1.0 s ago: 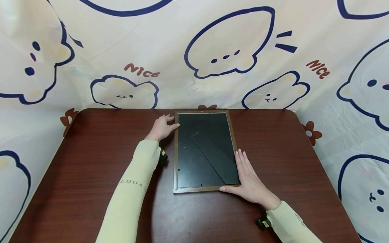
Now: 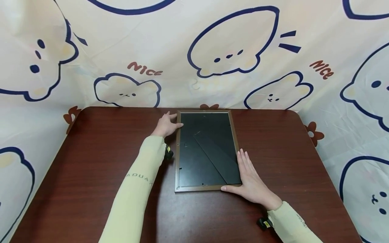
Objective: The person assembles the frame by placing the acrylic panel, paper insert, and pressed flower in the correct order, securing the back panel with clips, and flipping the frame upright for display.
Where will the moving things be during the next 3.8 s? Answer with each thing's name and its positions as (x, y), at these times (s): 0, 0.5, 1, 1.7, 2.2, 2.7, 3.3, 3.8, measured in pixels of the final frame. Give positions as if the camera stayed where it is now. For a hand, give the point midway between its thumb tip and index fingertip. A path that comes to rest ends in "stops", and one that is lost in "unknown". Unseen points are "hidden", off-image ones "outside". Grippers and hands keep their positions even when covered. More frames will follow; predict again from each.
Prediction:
left hand: (175, 119) (175, 119) (177, 128) (186, 171) (183, 171) (182, 171) (182, 170) (176, 160)

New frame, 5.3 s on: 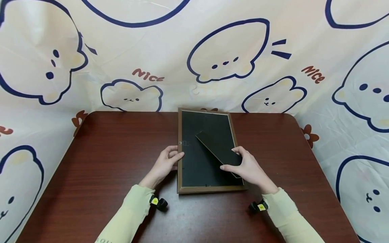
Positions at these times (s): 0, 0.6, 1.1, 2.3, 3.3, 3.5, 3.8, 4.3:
brown wooden picture frame with black back and stand: (208, 147) (207, 140) (205, 133) (200, 123) (212, 122) (220, 123) (226, 127) hidden
left hand: (177, 150) (176, 145) (174, 141) (171, 144) (191, 156) (198, 158) (205, 161) unknown
right hand: (223, 158) (226, 150) (230, 147) (239, 151) (244, 148) (246, 150) (242, 149) unknown

